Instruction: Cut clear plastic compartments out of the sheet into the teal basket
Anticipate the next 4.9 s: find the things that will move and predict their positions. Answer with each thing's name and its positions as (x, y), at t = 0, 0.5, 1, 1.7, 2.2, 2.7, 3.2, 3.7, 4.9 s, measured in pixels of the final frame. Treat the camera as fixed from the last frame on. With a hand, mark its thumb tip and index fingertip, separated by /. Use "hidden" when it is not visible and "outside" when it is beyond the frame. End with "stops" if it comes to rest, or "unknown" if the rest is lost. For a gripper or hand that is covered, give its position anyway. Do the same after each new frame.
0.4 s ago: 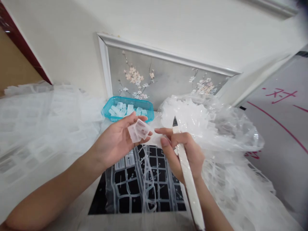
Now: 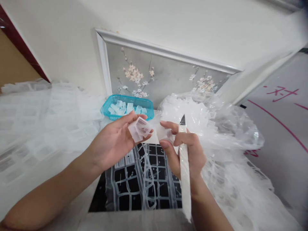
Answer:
white-handled craft knife: (185, 167) (176, 166) (173, 165) (179, 166) (159, 161) (156, 166) (156, 167) (155, 167) (151, 194)
clear plastic compartment sheet: (131, 178) (131, 178) (131, 178) (131, 178) (131, 178) (131, 178) (127, 177) (126, 181) (124, 191)
clear plastic compartment: (140, 130) (135, 138) (136, 139) (118, 108) hidden hidden hidden hidden hidden
clear plastic compartment: (165, 133) (150, 129) (150, 130) (119, 108) hidden hidden hidden hidden hidden
clear plastic compartment: hidden hidden hidden hidden hidden hidden (120, 139) (112, 139) (124, 156)
left hand: (135, 111)/(142, 115) (136, 132)/(146, 117) (135, 133)/(146, 120) (110, 95)/(116, 98) (133, 137)/(134, 132) (132, 162)/(139, 159) (120, 135)/(121, 138) (109, 127)/(109, 132) (122, 145)/(124, 147)
right hand: (161, 140)/(170, 147) (157, 142)/(152, 136) (156, 141)/(153, 140) (161, 135)/(159, 131) (143, 151)/(144, 155) (139, 163)/(143, 165) (139, 163)/(143, 166) (138, 163)/(142, 166) (133, 178)/(130, 163)

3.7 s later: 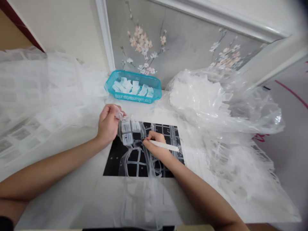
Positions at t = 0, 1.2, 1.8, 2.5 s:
white-handled craft knife: (161, 144) (162, 166) (151, 160) (148, 160)
clear plastic compartment sheet: (136, 154) (134, 162) stops
clear plastic compartment: (119, 116) (133, 132) (142, 134) (141, 137)
left hand: (115, 103)/(115, 108) (131, 121)/(133, 124) (136, 140)/(140, 136) (134, 135)/(136, 136)
right hand: (145, 140)/(149, 143) (143, 152)/(140, 138) (145, 144)/(144, 144) (145, 146)/(142, 146)

